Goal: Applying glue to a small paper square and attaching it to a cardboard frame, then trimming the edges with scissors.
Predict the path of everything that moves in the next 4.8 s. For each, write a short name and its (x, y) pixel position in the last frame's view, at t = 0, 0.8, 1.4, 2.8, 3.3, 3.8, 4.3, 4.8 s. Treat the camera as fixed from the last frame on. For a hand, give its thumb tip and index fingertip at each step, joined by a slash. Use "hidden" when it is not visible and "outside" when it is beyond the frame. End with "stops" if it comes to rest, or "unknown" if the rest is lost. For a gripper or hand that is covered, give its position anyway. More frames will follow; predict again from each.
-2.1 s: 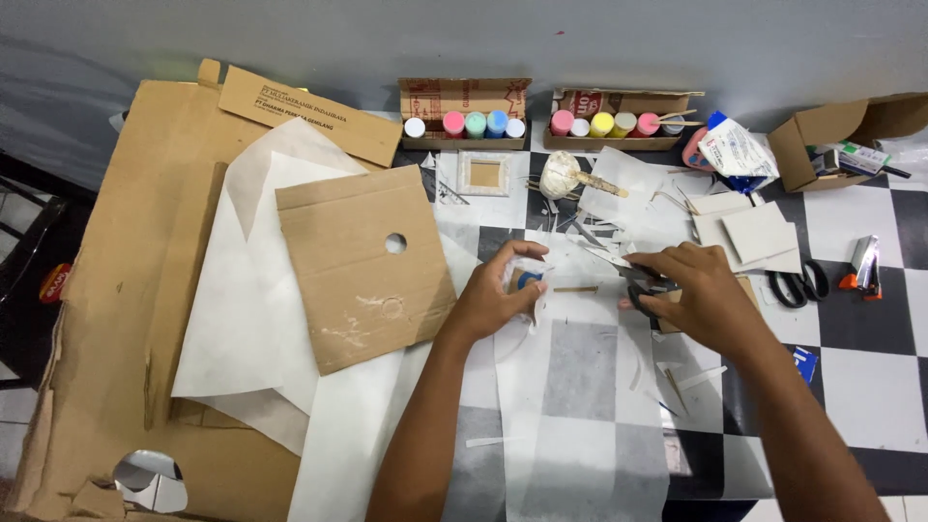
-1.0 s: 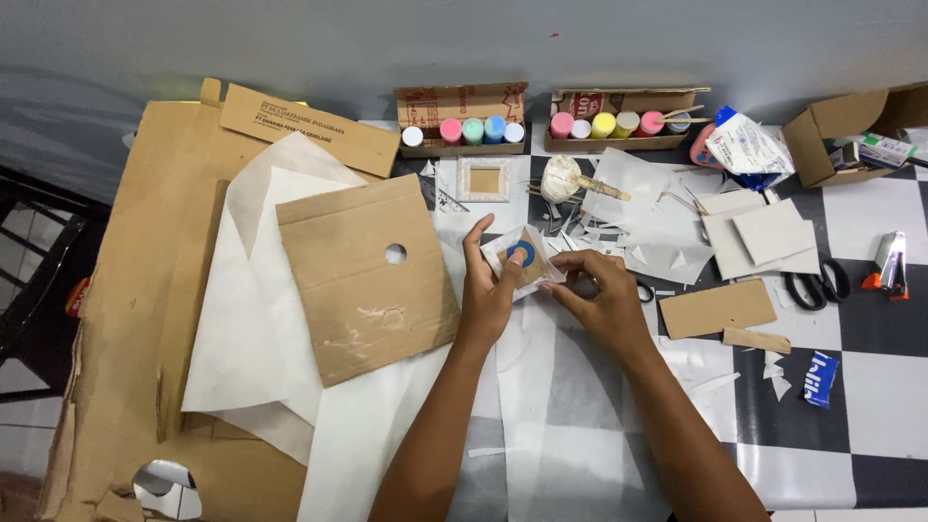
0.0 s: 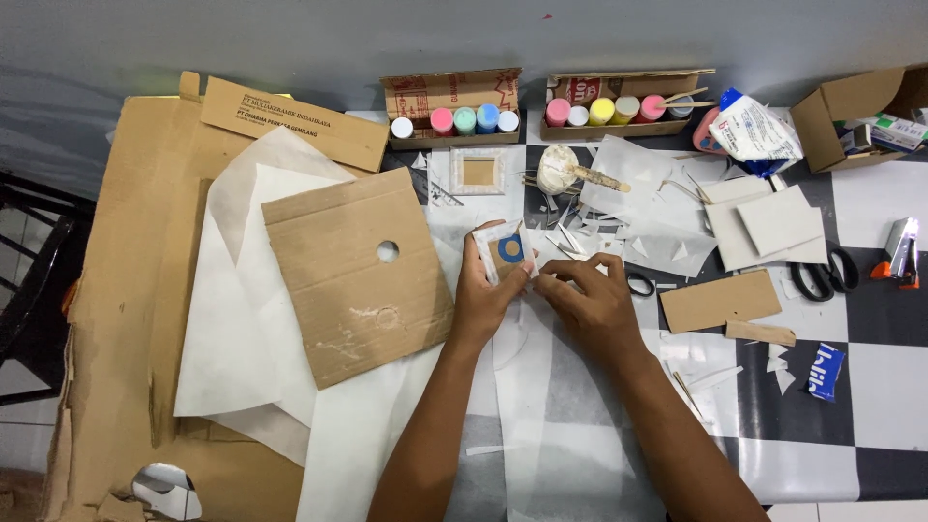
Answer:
left hand: (527, 263)/(500, 224) (526, 263)/(497, 220) (537, 271)/(510, 229) (542, 270)/(530, 261) (539, 272)/(533, 264) (539, 271)/(538, 265) (542, 274)/(541, 266) (549, 274)/(538, 267)

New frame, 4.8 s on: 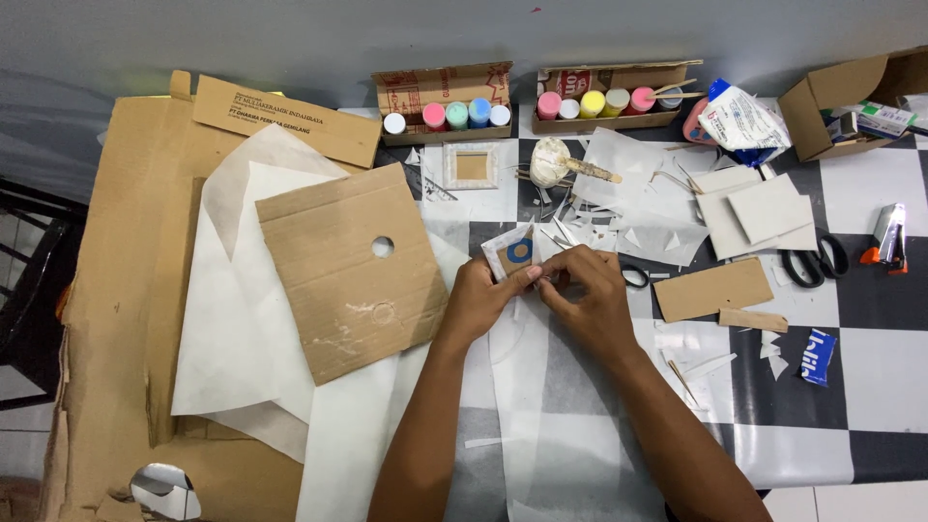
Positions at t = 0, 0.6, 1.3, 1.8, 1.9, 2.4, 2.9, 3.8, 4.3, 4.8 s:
paper-edged cardboard square with blue ring: (513, 255) (502, 249) (490, 247) (490, 247) (490, 247) (489, 246) (487, 245) (483, 241) (498, 237) (526, 249)
black-handled steel scissors: (589, 258) (589, 258) (589, 261) (603, 290) (592, 288) (584, 291) (568, 287) (601, 277) (586, 242) (586, 242)
left hand: (542, 267)/(531, 261) (530, 260)/(528, 250) (519, 258)/(520, 250) (514, 257)/(522, 248) (515, 257)/(521, 249) (515, 255)/(520, 248) (516, 250)/(515, 241) (487, 237)/(506, 226) (499, 239)/(511, 249) (523, 274)/(529, 268)
right hand: (535, 278)/(540, 272) (602, 293)/(601, 274) (616, 292)/(617, 258) (629, 325)/(609, 275) (630, 316)/(603, 270) (625, 294)/(598, 265) (614, 291)/(595, 270) (634, 296)/(623, 261) (571, 282)/(564, 266) (543, 276)/(550, 281)

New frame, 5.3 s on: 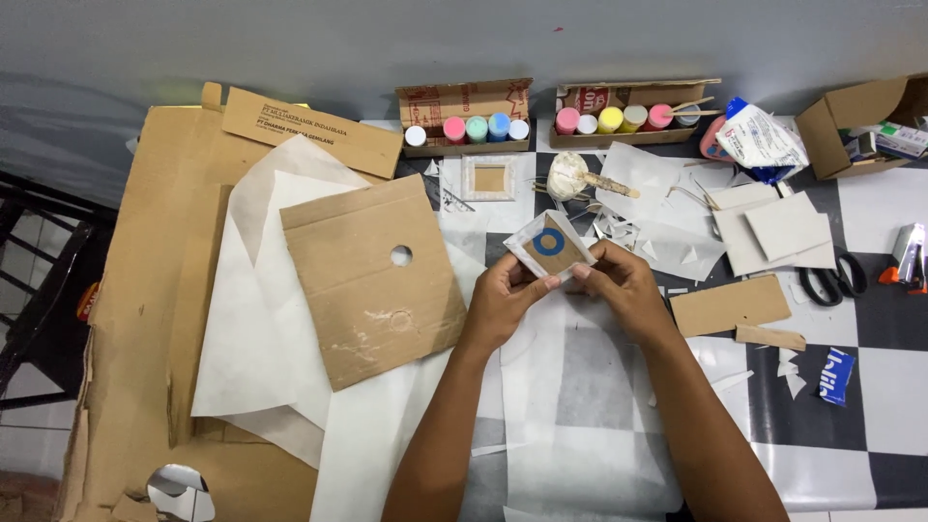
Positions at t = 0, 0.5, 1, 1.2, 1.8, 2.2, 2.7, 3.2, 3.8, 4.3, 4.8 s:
wooden glue spreader stick: (609, 184) (609, 184) (609, 184) (609, 184) (609, 184) (609, 184) (609, 185) (615, 180) (592, 173) (610, 199) (559, 241)
left hand: (560, 278)/(550, 259) (561, 276)/(550, 254) (562, 281)/(553, 259) (562, 277)/(549, 251) (552, 267)/(546, 254) (550, 262)/(543, 252) (531, 261)/(529, 244) (531, 263)/(530, 239) (531, 262)/(530, 236) (523, 261)/(526, 236) (530, 257)/(532, 231)
right hand: (574, 271)/(577, 277) (571, 265)/(575, 273) (575, 265)/(580, 272) (571, 272)/(577, 273) (578, 273)/(582, 279) (591, 256)/(586, 253) (632, 196)/(632, 180) (631, 185)/(634, 173) (594, 168)/(590, 164) (654, 205)/(648, 194) (599, 242)/(590, 230)

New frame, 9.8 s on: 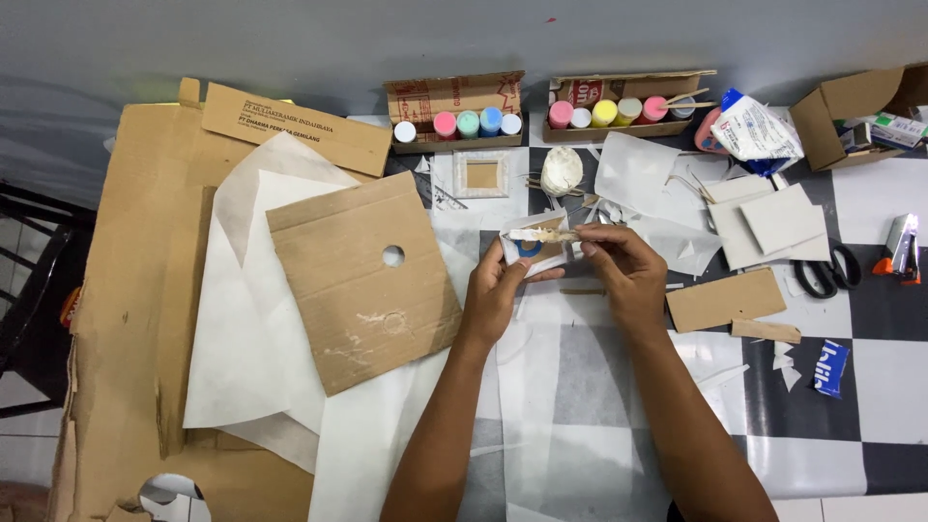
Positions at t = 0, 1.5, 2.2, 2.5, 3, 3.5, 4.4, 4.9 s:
wooden glue spreader stick: (547, 235) (612, 180) (590, 167) (608, 185) (570, 232) (570, 235) (576, 228) (585, 228)
right hand: (583, 241)/(581, 233) (646, 186)/(641, 177) (612, 170)/(600, 169) (652, 194)/(646, 183) (607, 241)/(605, 231) (606, 242)/(604, 230) (613, 237)/(610, 228) (619, 239)/(620, 229)

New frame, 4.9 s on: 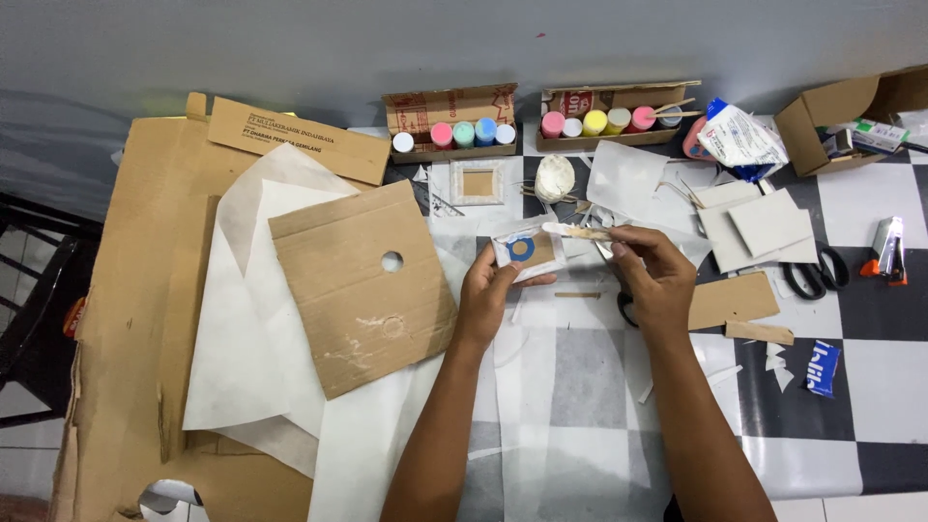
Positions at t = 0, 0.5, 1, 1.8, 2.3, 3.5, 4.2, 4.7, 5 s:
wooden glue spreader stick: (579, 232) (589, 177) (585, 167) (583, 232) (587, 234) (580, 241) stops
right hand: (612, 242)/(613, 232) (619, 180)/(610, 179) (614, 168)/(603, 167) (619, 242)/(615, 234) (627, 239)/(624, 232) (621, 246)/(616, 239) (616, 247)/(610, 241) stops

